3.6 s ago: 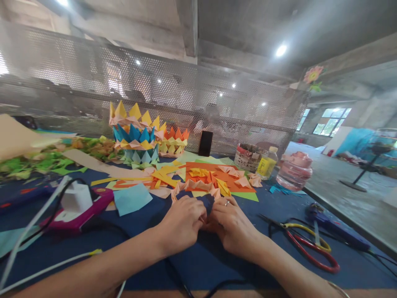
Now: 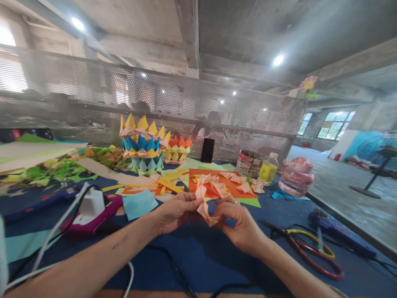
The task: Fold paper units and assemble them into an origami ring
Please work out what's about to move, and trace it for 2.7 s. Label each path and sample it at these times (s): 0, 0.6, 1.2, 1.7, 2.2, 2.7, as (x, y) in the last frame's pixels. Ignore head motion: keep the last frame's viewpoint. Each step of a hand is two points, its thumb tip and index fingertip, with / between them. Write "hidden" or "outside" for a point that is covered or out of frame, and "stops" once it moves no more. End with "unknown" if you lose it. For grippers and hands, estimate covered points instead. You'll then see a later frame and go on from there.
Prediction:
peach origami ring: (212, 199) (215, 204) (218, 206) (207, 213) (202, 213) (202, 214)
left hand: (207, 201)/(205, 209) (208, 204)/(208, 208) (214, 218)/(209, 226) (199, 187)/(198, 200) (193, 197)/(188, 193) (189, 198)/(188, 197)
right hand: (211, 221)/(213, 228) (207, 234)/(215, 224) (210, 227)/(217, 241) (204, 255)/(202, 234) (230, 195)/(227, 200) (221, 203)/(218, 209)

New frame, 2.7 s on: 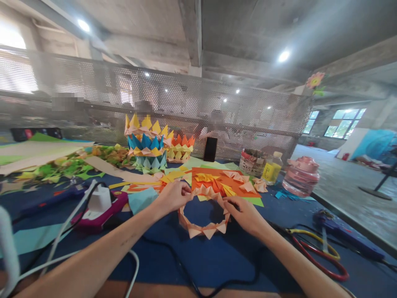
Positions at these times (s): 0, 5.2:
peach origami ring: (204, 212) (192, 214)
left hand: (192, 196)/(191, 196) (182, 188)/(179, 189)

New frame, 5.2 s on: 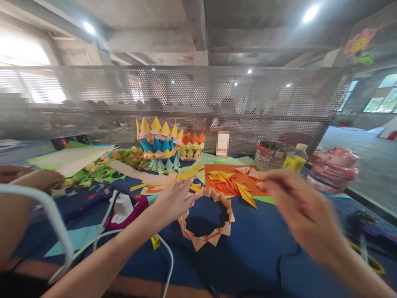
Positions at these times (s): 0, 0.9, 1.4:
left hand: (196, 192)/(192, 192) (190, 197)/(187, 203) (193, 192)/(187, 200)

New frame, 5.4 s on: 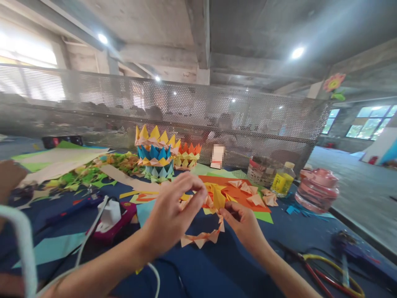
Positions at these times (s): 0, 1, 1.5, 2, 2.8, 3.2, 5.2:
yellow folded paper unit: (218, 197) (207, 207) (202, 203) (198, 201) (194, 198) (194, 200) (191, 194)
dark blue hot glue gun: (366, 258) (366, 258) (360, 256) (394, 240) (220, 210) (219, 214) (248, 226)
right hand: (220, 208)/(218, 213) (294, 217)/(285, 222) (370, 267)/(361, 256) (379, 243)/(384, 252) (217, 219)/(218, 219) (217, 222)/(218, 221) (244, 232)/(246, 228)

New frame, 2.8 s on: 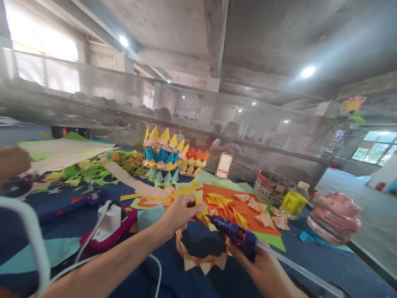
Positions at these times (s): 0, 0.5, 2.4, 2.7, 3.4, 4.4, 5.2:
peach origami ring: (203, 243) (203, 243) (203, 243) (203, 243) (203, 243) (218, 249) (214, 250)
yellow folded paper unit: (202, 213) (203, 216) (200, 208) (201, 212) (205, 226) (214, 255) (213, 259)
dark blue hot glue gun: (236, 234) (234, 237) (267, 257) (350, 279) hidden outside outside
left hand: (207, 207)/(205, 212) (207, 209)/(204, 215) (207, 203)/(205, 206) (208, 207)/(207, 209) (211, 220)/(207, 226) (216, 251)/(222, 263) (216, 255)/(218, 271)
right hand: (229, 243)/(228, 241) (228, 246)/(228, 243) (260, 263)/(261, 257) (338, 284)/(338, 267) unknown

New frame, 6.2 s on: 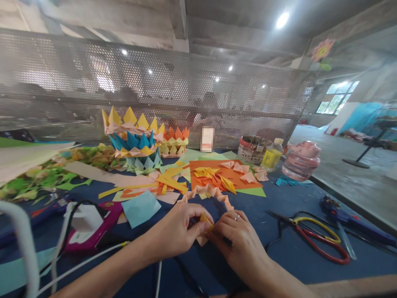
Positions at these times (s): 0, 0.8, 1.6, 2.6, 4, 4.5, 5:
yellow folded paper unit: (228, 185) (228, 185) (228, 185) (228, 185) (228, 185) (234, 184) (248, 201)
left hand: (209, 226)/(213, 231) (206, 222)/(214, 224) (204, 241)/(210, 217) (202, 234)/(198, 236) unknown
right hand: (210, 230)/(213, 238) (209, 231)/(211, 238) (210, 231)/(212, 237) (208, 235)/(215, 244) (238, 185)/(240, 188) (241, 186)/(240, 188) (242, 212)/(231, 209)

